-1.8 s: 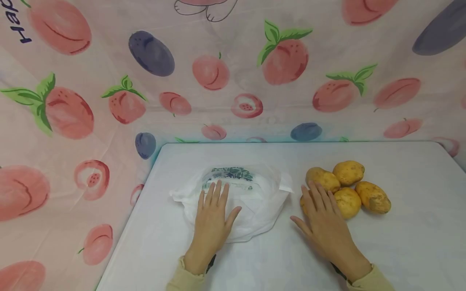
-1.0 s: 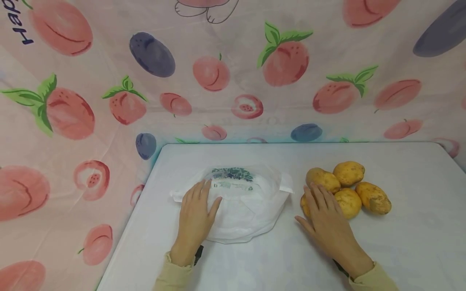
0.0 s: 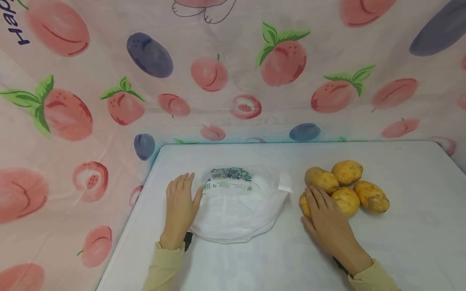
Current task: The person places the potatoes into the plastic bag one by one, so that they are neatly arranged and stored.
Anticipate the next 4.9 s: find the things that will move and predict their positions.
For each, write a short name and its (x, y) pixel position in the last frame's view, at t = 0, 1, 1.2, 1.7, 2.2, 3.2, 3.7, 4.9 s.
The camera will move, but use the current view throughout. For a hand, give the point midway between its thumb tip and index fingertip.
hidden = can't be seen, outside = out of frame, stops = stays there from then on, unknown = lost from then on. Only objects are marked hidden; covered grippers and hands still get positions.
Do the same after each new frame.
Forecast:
yellow potato: (309, 205) (309, 205) (309, 204) (309, 204) (308, 202) (305, 192) (302, 185) (273, 179)
right hand: (305, 203) (306, 204) (306, 203) (305, 204) (305, 202) (300, 191) (299, 183) (269, 180)

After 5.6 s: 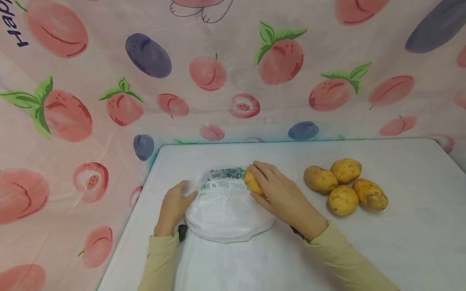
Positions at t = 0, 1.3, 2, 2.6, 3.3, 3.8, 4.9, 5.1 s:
yellow potato: (256, 180) (231, 184) (221, 184) (216, 184) (214, 182) (213, 180) (211, 183) (211, 183)
right hand: (251, 181) (227, 184) (218, 185) (213, 186) (211, 181) stops

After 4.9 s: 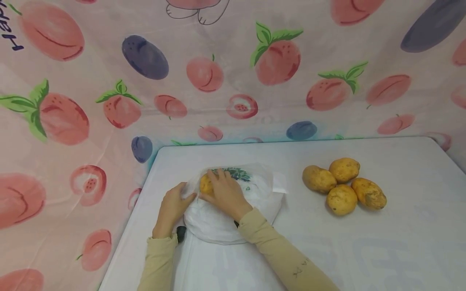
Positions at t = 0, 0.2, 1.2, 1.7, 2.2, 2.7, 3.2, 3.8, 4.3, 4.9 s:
right hand: (205, 182) (207, 182) (222, 181) (233, 178) (245, 176) (258, 176) (269, 173) (285, 170) (295, 168) (305, 169)

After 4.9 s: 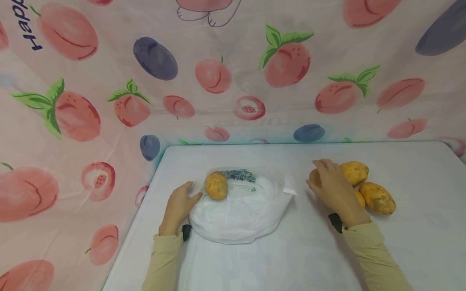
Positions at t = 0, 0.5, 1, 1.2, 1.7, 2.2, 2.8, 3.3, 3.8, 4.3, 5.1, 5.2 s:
brownish yellow potato: (325, 181) (325, 180) (325, 181) (324, 181) (322, 178) (318, 174) (311, 170) (303, 165) (294, 161) (282, 160) (263, 165) (261, 166)
right hand: (312, 172) (316, 174) (317, 177) (316, 178) (316, 175) (312, 172) (307, 169) (299, 164) (290, 160) (279, 159) (259, 166) (257, 166)

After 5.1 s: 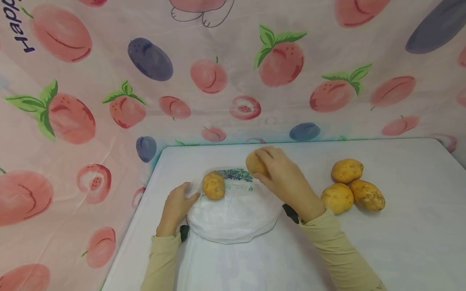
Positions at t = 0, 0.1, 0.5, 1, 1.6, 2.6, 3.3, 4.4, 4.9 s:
brownish yellow potato: (259, 164) (257, 165) (251, 170) (246, 175) (240, 179) stops
right hand: (255, 165) (253, 166) (248, 170) (243, 176) (238, 180) (233, 177) (232, 175) (237, 177) (246, 178)

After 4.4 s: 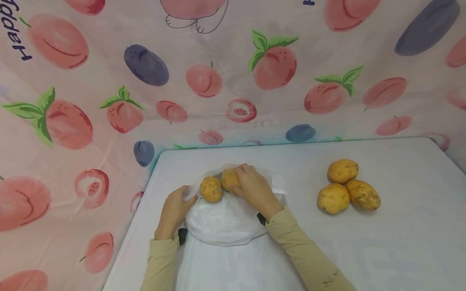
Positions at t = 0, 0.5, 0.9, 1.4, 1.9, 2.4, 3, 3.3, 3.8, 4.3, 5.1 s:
right hand: (234, 179) (242, 180) (250, 180) (260, 181) (271, 182) (285, 184) (302, 186) (307, 189) (313, 198) (320, 207) (319, 202)

